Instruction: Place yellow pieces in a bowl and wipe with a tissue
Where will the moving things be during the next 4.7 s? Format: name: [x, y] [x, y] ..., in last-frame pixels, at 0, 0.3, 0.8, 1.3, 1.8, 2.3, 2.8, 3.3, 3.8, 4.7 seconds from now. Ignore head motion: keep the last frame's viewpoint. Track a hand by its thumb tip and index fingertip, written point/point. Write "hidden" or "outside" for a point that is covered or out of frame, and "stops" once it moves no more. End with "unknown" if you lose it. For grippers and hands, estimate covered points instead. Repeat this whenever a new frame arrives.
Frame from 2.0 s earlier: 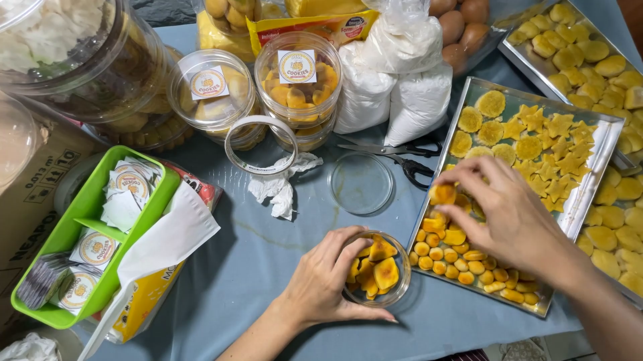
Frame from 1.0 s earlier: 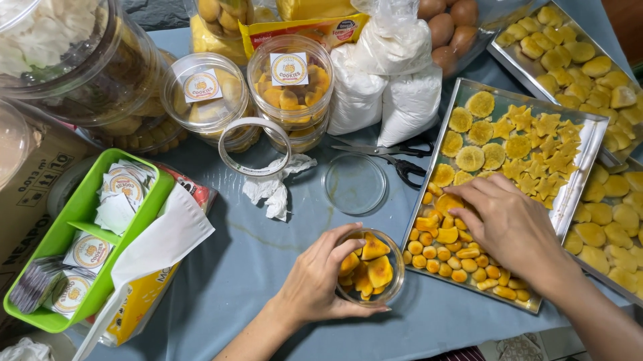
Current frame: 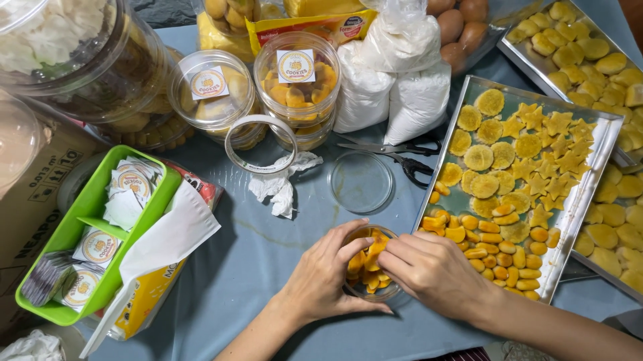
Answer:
flat golden cookie piece: [433, 224] [433, 224] [433, 224] [433, 224] [433, 224] [433, 224] [433, 224] [433, 224] [433, 224] [379, 257]
left hand: [389, 316]/[371, 239] [389, 316]/[361, 252] [390, 314]/[355, 248] [391, 315]/[358, 261] [392, 321]/[362, 260] [394, 320]/[354, 268] [391, 335]/[362, 284] [387, 339]/[356, 293] [384, 337]/[370, 286] [387, 315]/[370, 230]
right hand: [381, 257]/[393, 268] [384, 275]/[379, 261] [376, 265]/[375, 266] [375, 282]/[394, 270] [370, 276]/[374, 257] [373, 269]/[365, 241] [370, 269]/[366, 249] [470, 200]/[472, 185] [438, 211]/[444, 196] [391, 270]/[388, 259]

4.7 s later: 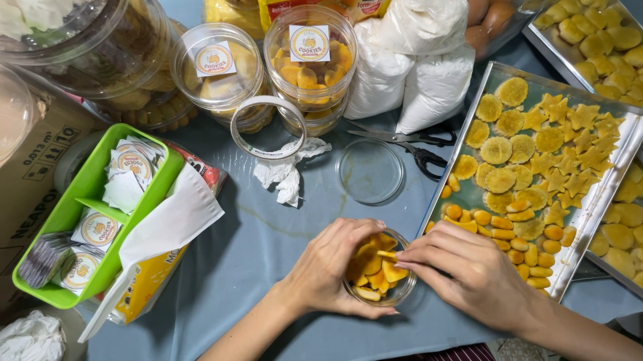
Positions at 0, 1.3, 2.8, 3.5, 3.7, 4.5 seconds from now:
small clear round cookie tub: [379, 268] [338, 211] [371, 226] [370, 228] [370, 231] [374, 224]
crumpled white tissue: [284, 171] [284, 171] [284, 171] [284, 171] [284, 171] [264, 166]
metal tray of assorted-shape cookies: [530, 185] [530, 185] [529, 171] [550, 136] [545, 135] [544, 144]
left hand: [395, 315]/[381, 228] [370, 240]/[321, 199] [392, 265]/[367, 228] [390, 267]/[367, 230] [389, 270]/[372, 221] [379, 273]/[371, 192]
right hand: [401, 269]/[398, 258] [473, 228]/[449, 210] [454, 254]/[456, 250] [469, 212]/[472, 203] [458, 220]/[472, 203] [292, 169]/[281, 143]

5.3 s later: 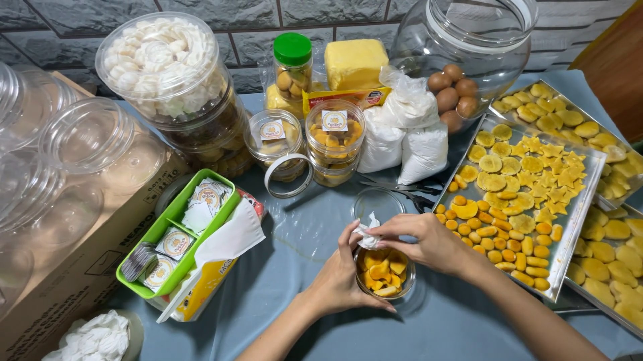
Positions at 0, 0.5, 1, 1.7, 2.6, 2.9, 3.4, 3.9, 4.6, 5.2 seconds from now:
small clear round cookie tub: [384, 271] [384, 269] [386, 270] [369, 259] [370, 262] [377, 271] [377, 267] [372, 266] stops
crumpled white tissue: [369, 234] [380, 229] [373, 227] [363, 217] [367, 226] [353, 244] [366, 233] [373, 226] [397, 248] [395, 251]
left hand: [391, 310]/[357, 221] [393, 307]/[359, 224] [384, 313]/[368, 225] [383, 290]/[349, 225] [386, 296]/[358, 237] [383, 303]/[359, 235] [381, 302]/[362, 224] [380, 300]/[359, 225] [385, 297]/[356, 228] [383, 295]/[352, 222]
right hand: [380, 248]/[366, 233] [379, 243]/[376, 235] [377, 244]/[369, 241] [369, 229]/[362, 226] [372, 232]/[375, 230] [364, 242]/[359, 240] [363, 238]/[380, 236] [376, 232]/[386, 236] [389, 248]/[399, 250] [353, 235]/[359, 234]

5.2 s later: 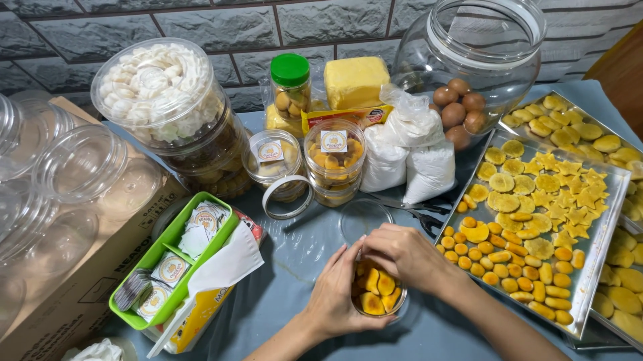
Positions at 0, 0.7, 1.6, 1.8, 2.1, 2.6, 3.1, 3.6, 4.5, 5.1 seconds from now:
small clear round cookie tub: [377, 288] [377, 284] [377, 293] [376, 292] [378, 288] [379, 289] [383, 299] [382, 296] [383, 313] [379, 294]
crumpled white tissue: [406, 272] [404, 275] [390, 259] [386, 256] [382, 250] [398, 258] [399, 262] [400, 266] [402, 277] [404, 285]
left hand: [395, 319]/[362, 242] [397, 320]/[365, 239] [391, 319]/[355, 237] [393, 318]/[358, 237] [394, 320]/[359, 238] [391, 313]/[368, 240] [392, 316]/[367, 240] [394, 324]/[372, 245] [394, 348]/[368, 251] [402, 328]/[373, 258]
right hand: [363, 256]/[369, 254] [401, 281]/[411, 287] [354, 259]/[359, 259] [360, 256]/[365, 258] [387, 260]/[395, 264] [400, 268]/[408, 270] [366, 269]/[362, 274] [402, 273]/[412, 291] [359, 280]/[363, 283] [399, 289]/[416, 295]

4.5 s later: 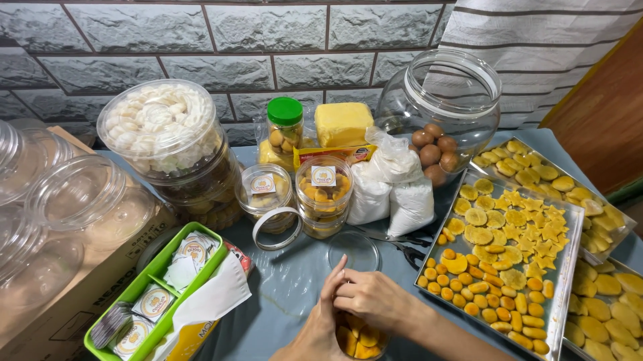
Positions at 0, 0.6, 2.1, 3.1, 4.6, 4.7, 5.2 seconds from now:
small clear round cookie tub: [361, 332] [357, 315] [359, 314] [363, 325] [363, 321] [362, 318] [360, 313]
left hand: outside/[346, 273] [379, 348]/[351, 278] [380, 347]/[351, 279] [378, 360]/[358, 286] [381, 356]/[353, 281] [381, 350]/[350, 278] [381, 351]/[351, 281]
right hand: [338, 303]/[343, 306] [378, 314]/[394, 319] [381, 313]/[393, 322] [348, 298]/[343, 293] [343, 305]/[338, 301] [351, 291]/[349, 288] [380, 310]/[394, 322]

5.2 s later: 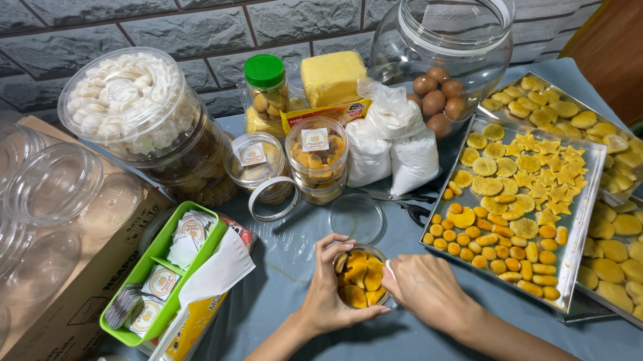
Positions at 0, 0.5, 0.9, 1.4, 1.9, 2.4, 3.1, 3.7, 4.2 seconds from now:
crumpled white tissue: [390, 269] [340, 255] [365, 246] [386, 265] [373, 255] [358, 244] [355, 249] [351, 248] [393, 273]
right hand: [386, 270]/[401, 280] [354, 251]/[353, 250] [368, 250]/[379, 254] [384, 267]/[400, 279] [355, 253]/[355, 249] [371, 259]/[355, 245] [364, 254]/[353, 253] [373, 266]/[345, 256] [389, 288]/[404, 284]

